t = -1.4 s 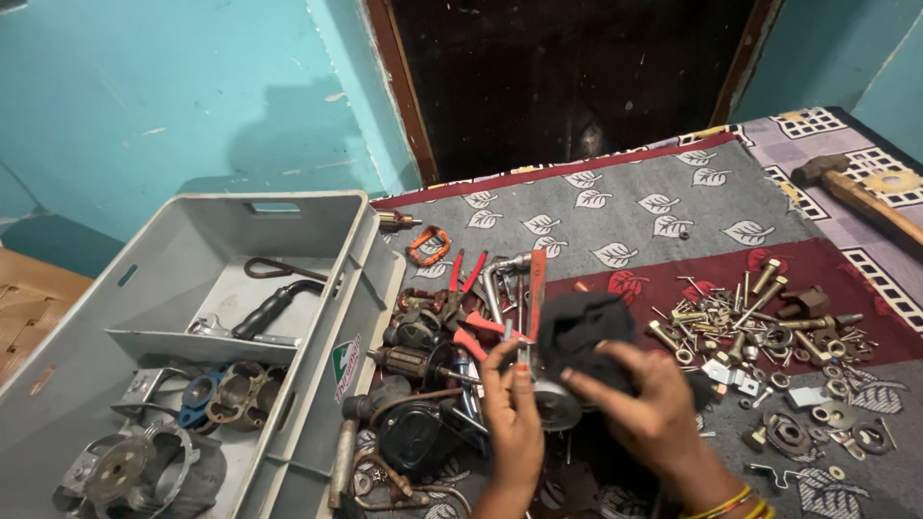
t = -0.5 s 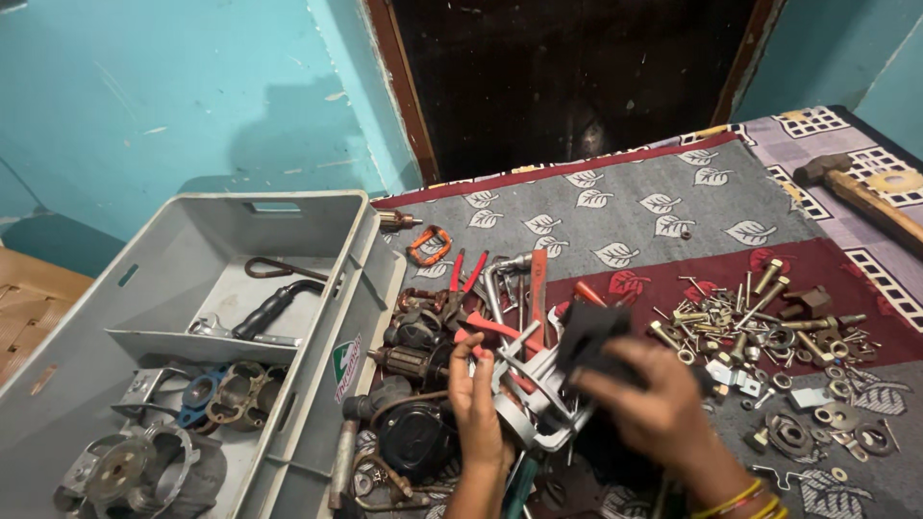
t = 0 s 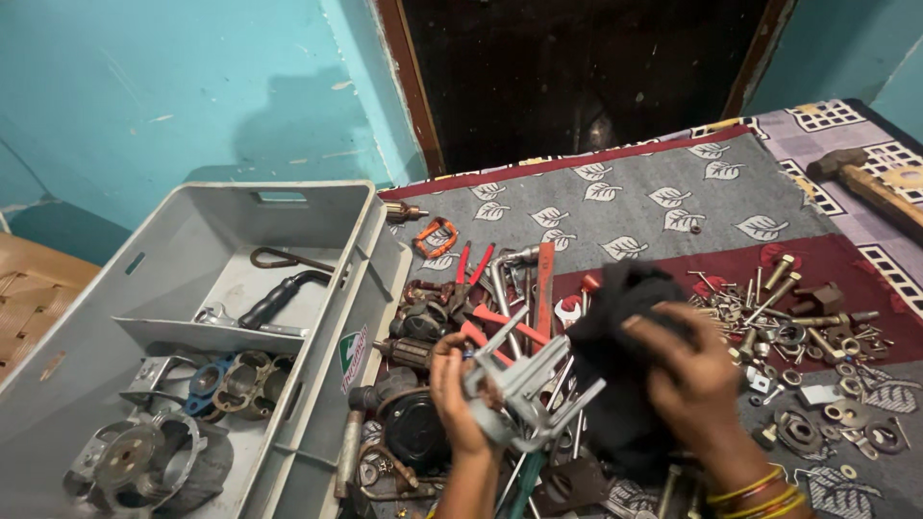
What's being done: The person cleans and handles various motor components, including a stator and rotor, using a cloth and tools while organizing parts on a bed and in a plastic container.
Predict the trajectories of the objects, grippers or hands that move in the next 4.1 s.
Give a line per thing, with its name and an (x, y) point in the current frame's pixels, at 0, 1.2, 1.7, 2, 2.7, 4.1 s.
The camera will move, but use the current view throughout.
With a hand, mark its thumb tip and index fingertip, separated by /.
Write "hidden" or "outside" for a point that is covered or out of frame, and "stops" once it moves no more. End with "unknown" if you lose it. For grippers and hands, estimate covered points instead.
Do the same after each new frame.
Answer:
silver pronged motor housing: (522, 389) (542, 423) (561, 423) (564, 406) (505, 380) (513, 388)
black cloth: (627, 360) (596, 392) (597, 389) (605, 374) (637, 381) (574, 351)
left hand: (451, 351)/(461, 335) (489, 366)/(509, 371) (515, 365)/(530, 368) (511, 359)/(523, 362) (431, 353)/(444, 347) (477, 435)/(496, 409)
right hand: (665, 363)/(638, 323) (624, 435)/(582, 402) (592, 460)/(556, 455) (597, 419)/(553, 391) (668, 356)/(649, 313) (585, 392)/(558, 364)

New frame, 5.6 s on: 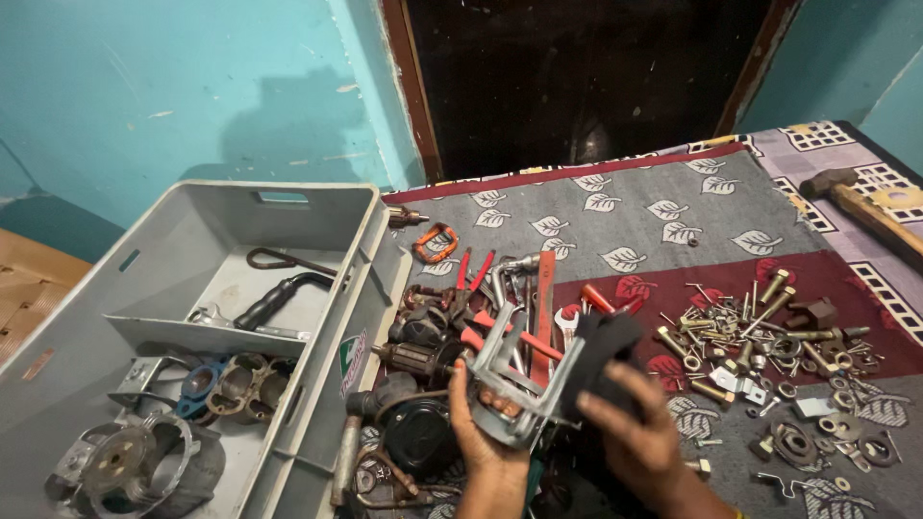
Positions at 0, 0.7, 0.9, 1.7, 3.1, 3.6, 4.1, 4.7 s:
silver pronged motor housing: (516, 386) (499, 383) (495, 385) (499, 379) (487, 418) (499, 421) (498, 425) (497, 412)
black cloth: (603, 368) (617, 369) (583, 378) (616, 370) (568, 372) (574, 394) (559, 385) (586, 400)
left hand: (453, 362)/(486, 378) (458, 375)/(492, 359) (459, 376)/(483, 367) (453, 377)/(478, 351) (416, 372)/(453, 361) (403, 386)/(445, 369) (410, 376)/(456, 363) (397, 392)/(440, 370)
right hand: (605, 410)/(586, 400) (652, 376)/(656, 344) (590, 443)/(566, 434) (650, 378)/(642, 349) (592, 416)/(563, 398) (601, 452)/(563, 427) (589, 430)/(564, 402) (585, 457)/(561, 437)

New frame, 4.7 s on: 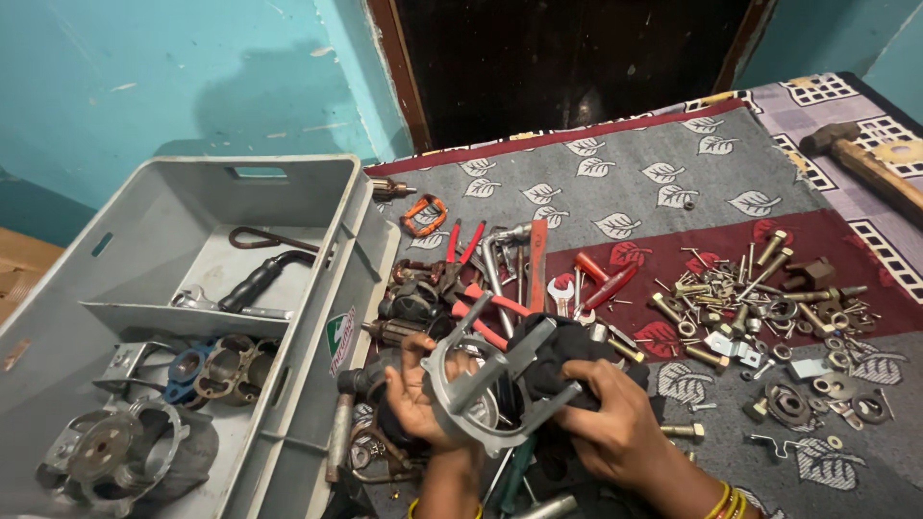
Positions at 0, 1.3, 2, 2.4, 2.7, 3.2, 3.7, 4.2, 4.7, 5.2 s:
silver pronged motor housing: (487, 383) (520, 371) (527, 341) (513, 336) (507, 332) (523, 346) (543, 382) (519, 365) (498, 340) (485, 332)
black cloth: (577, 368) (592, 399) (600, 350) (614, 349) (592, 325) (607, 339) (617, 318) (638, 349) (627, 349) (611, 363)
left hand: (385, 369)/(428, 345) (440, 334)/(485, 340) (523, 365)/(504, 309) (477, 372)/(490, 305) (498, 371)/(472, 315) (496, 377)/(501, 302) (481, 361)/(546, 332) (448, 348)/(518, 316) (421, 346)/(498, 303) (470, 370)/(472, 293)
right hand: (577, 424)/(553, 406) (585, 371)/(574, 339) (593, 380)/(599, 345) (630, 350)/(632, 303) (594, 398)/(577, 370) (628, 370)/(603, 334) (649, 364)/(627, 328) (683, 354)/(658, 325) (672, 338)/(663, 294) (662, 352)/(651, 314)

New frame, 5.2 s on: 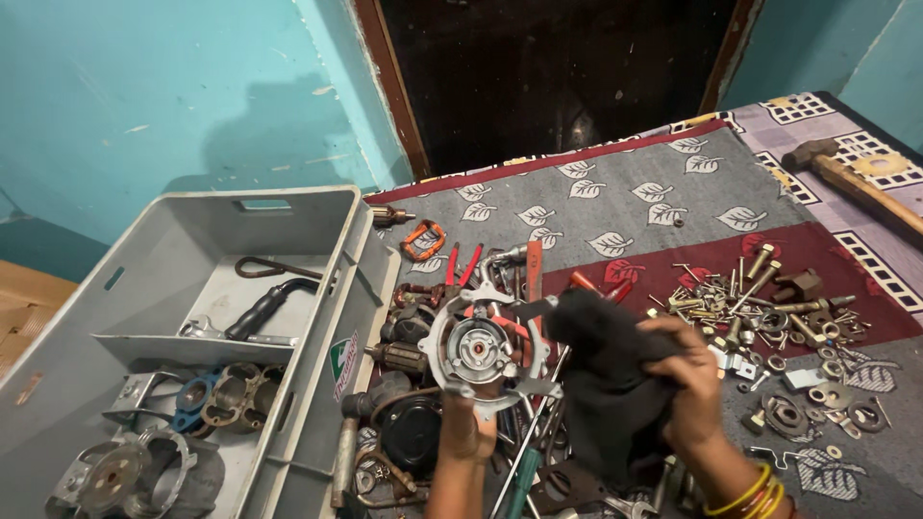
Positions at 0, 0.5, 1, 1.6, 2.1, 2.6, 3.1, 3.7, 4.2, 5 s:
silver pronged motor housing: (483, 352) (524, 360) (531, 340) (542, 369) (307, 380) (17, 423) (67, 445) (114, 447) (66, 454) (98, 451)
black cloth: (609, 381) (644, 404) (584, 377) (609, 333) (578, 347) (572, 329) (576, 323) (571, 324) (570, 327) (577, 322)
left hand: (469, 389)/(470, 314) (566, 415)/(484, 321) (568, 383)/(510, 331) (577, 405)/(513, 338) (398, 414)/(223, 362) (95, 429)/outside (117, 439)/outside (155, 455)/(82, 404) (121, 457)/outside (162, 449)/(40, 424)
right hand: (658, 368)/(645, 330) (712, 374)/(678, 340) (600, 460)/(583, 446) (643, 374)/(622, 345) (589, 380)/(572, 349) (590, 368)/(568, 341) (596, 359)/(577, 338) (593, 360)/(573, 338) (592, 362)/(573, 340) (600, 365)/(579, 337)

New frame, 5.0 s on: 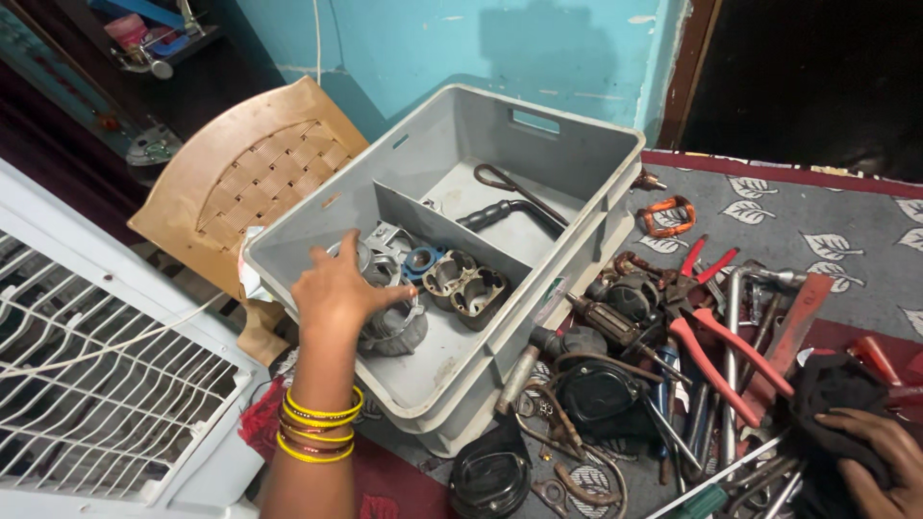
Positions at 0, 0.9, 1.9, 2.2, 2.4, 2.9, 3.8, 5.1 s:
silver pronged motor housing: (372, 271) (373, 270) (365, 279) (354, 272) (355, 274) (354, 265) (362, 273) (365, 276)
left hand: (410, 294)/(347, 231) (413, 288)/(347, 237) (378, 291)/(333, 259) (369, 274)/(323, 240) (368, 273)/(321, 237) (360, 273)/(327, 217) (371, 276)/(341, 220) (377, 279)/(345, 233)

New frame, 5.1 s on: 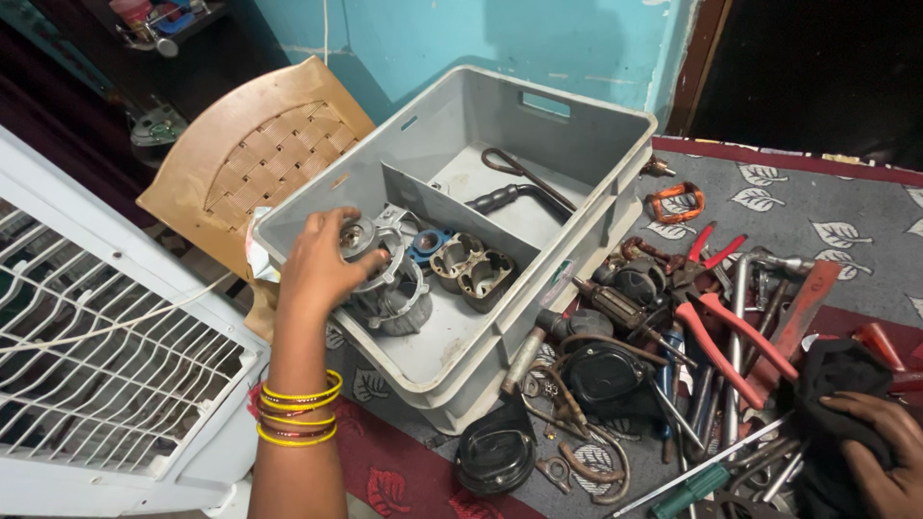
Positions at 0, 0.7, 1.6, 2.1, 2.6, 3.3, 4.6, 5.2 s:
black cloth: (839, 386) (850, 388) (859, 445) (890, 439) (877, 424) (884, 427) (922, 423) (904, 411)
motor rotor with shaft and black fan disc: (619, 307) (619, 307) (619, 307) (619, 307) (645, 324) (642, 324) (738, 393) (894, 491)
left hand: (385, 260)/(352, 214) (383, 268)/(362, 213) (771, 455)/(769, 384) (737, 356)/(731, 325) (672, 343)/(656, 321) (663, 343)/(646, 326) (708, 368)/(715, 369) (860, 493)/(852, 495)
right hand: (849, 447)/(836, 408) (851, 444)/(841, 404) (842, 459)/(831, 420) (884, 461)/(874, 419) (866, 460)/(860, 417) (866, 466)/(860, 420) (877, 455)/(873, 414) outside

